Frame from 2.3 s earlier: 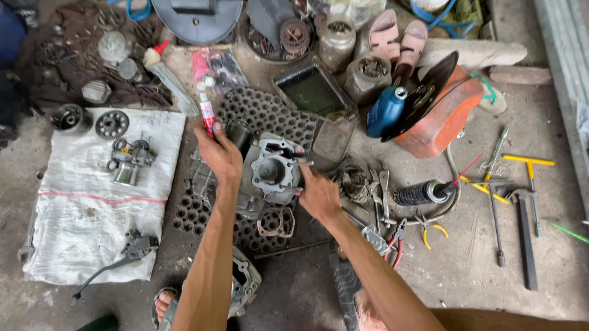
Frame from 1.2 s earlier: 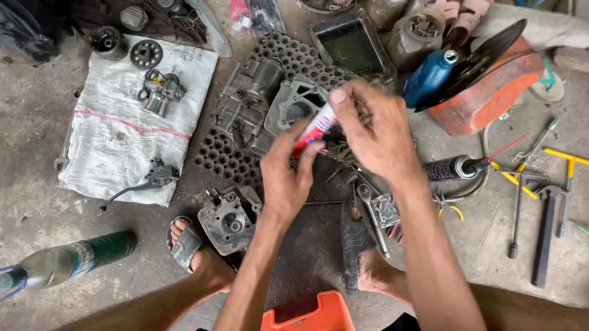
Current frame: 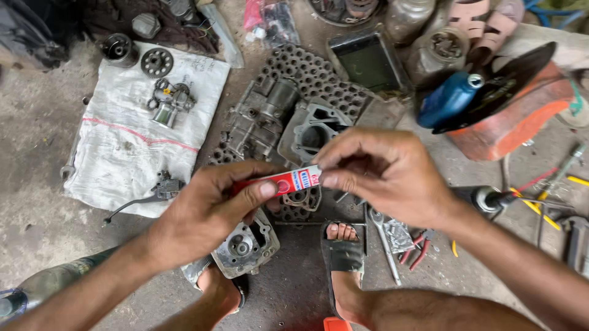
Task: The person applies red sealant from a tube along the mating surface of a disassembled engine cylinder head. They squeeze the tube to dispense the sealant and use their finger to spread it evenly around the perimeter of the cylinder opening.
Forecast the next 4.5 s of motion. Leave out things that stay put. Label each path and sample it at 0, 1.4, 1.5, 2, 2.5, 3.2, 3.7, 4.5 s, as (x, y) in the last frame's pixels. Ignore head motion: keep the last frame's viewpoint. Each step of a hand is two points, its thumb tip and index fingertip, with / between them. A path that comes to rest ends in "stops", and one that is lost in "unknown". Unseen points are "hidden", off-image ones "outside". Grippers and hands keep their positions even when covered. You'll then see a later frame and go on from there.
red and white sealant tube: (287, 182) (302, 211) (301, 209) (302, 204) (301, 203) (296, 205) (294, 208) (282, 225)
left hand: (272, 194)/(286, 200) (295, 222)/(292, 226) (297, 222)/(292, 226) (302, 220)/(299, 226) (299, 218)/(296, 223) (293, 218)/(290, 224) (289, 221)/(288, 223) (273, 227)/(274, 221)
right hand: (327, 184)/(320, 169) (318, 217)/(316, 195) (311, 214)/(313, 193) (310, 207)/(313, 189) (307, 206)/(311, 186) (302, 207)/(309, 186) (302, 209)/(306, 189) (344, 180)/(339, 143)

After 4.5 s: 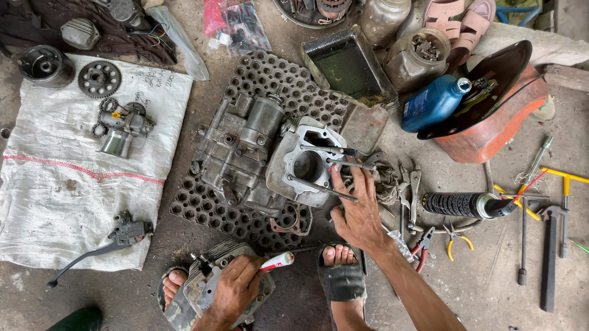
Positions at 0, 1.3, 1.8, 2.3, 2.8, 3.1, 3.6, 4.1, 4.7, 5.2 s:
red and white sealant tube: (274, 263) (274, 259) (275, 260) (275, 260) (275, 259) (274, 258) (272, 259) (268, 259) (265, 257) (263, 255)
right hand: (340, 206)/(334, 168) (346, 197)/(338, 171) (344, 194)/(333, 171) (350, 196)/(340, 185) (348, 194)/(336, 173) (345, 200)/(333, 177) (306, 231)/(312, 193) (308, 225)/(312, 189) (312, 222)/(312, 189) (309, 220)/(306, 190)

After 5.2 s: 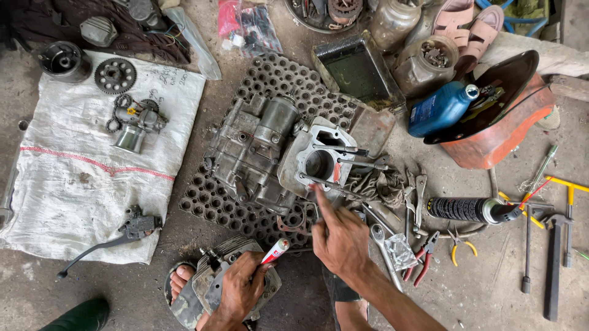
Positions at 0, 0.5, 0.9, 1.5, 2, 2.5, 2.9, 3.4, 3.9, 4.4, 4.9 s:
right hand: (319, 219)/(318, 189) (316, 223)/(319, 189) (305, 218)/(308, 184) (308, 215)/(315, 180) (324, 241)/(326, 212) (328, 235)/(329, 197) (347, 227)/(347, 197) (339, 216)/(342, 187) (345, 211)/(338, 185) (354, 202)/(349, 171) (348, 218)/(340, 193)

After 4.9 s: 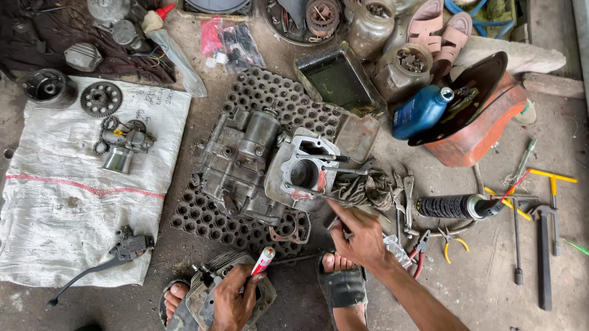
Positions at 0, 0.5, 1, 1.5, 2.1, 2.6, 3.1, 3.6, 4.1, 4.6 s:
right hand: (336, 224)/(326, 201) (336, 214)/(322, 188) (342, 205)/(326, 178) (343, 202)/(323, 179) (361, 190)/(321, 186) (361, 165)/(314, 193) (353, 214)/(330, 192) (306, 235)/(313, 195) (297, 232)/(303, 192) (299, 233)/(300, 192)

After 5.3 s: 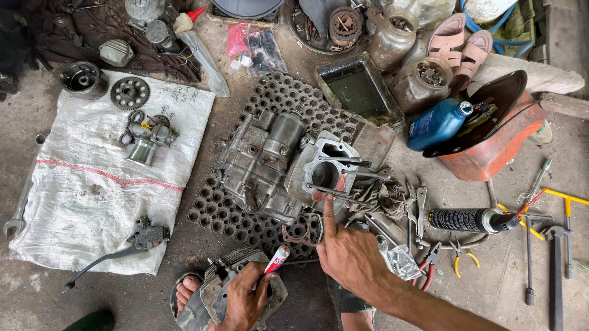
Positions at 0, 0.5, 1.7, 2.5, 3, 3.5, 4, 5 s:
right hand: (324, 241)/(330, 197) (324, 242)/(329, 201) (327, 240)/(335, 203) (331, 237)/(340, 200) (328, 239)/(333, 200) (296, 267)/(293, 244) (292, 266)/(293, 246) (288, 265)/(293, 242)

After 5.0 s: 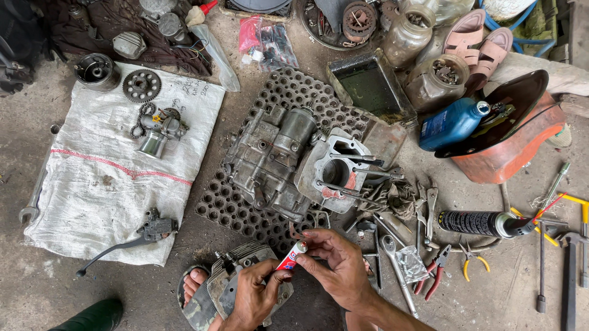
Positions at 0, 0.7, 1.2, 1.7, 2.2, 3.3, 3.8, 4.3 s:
red and white sealant tube: (290, 258) (290, 258) (295, 254) (299, 256) (292, 262) (291, 260) (275, 247) (274, 246)
left hand: (290, 270)/(289, 276) (288, 269)/(288, 274) (289, 266)/(279, 282) (290, 272)/(287, 282) (294, 272)/(292, 280) (296, 272)/(292, 273) (279, 258)/(275, 262) (278, 258)/(274, 263)
right hand: (298, 261)/(303, 237) (299, 261)/(304, 239) (306, 255)/(314, 226) (309, 252)/(319, 222) (300, 264)/(310, 230) (298, 264)/(299, 243) (324, 231)/(340, 194) (317, 215)/(332, 165)

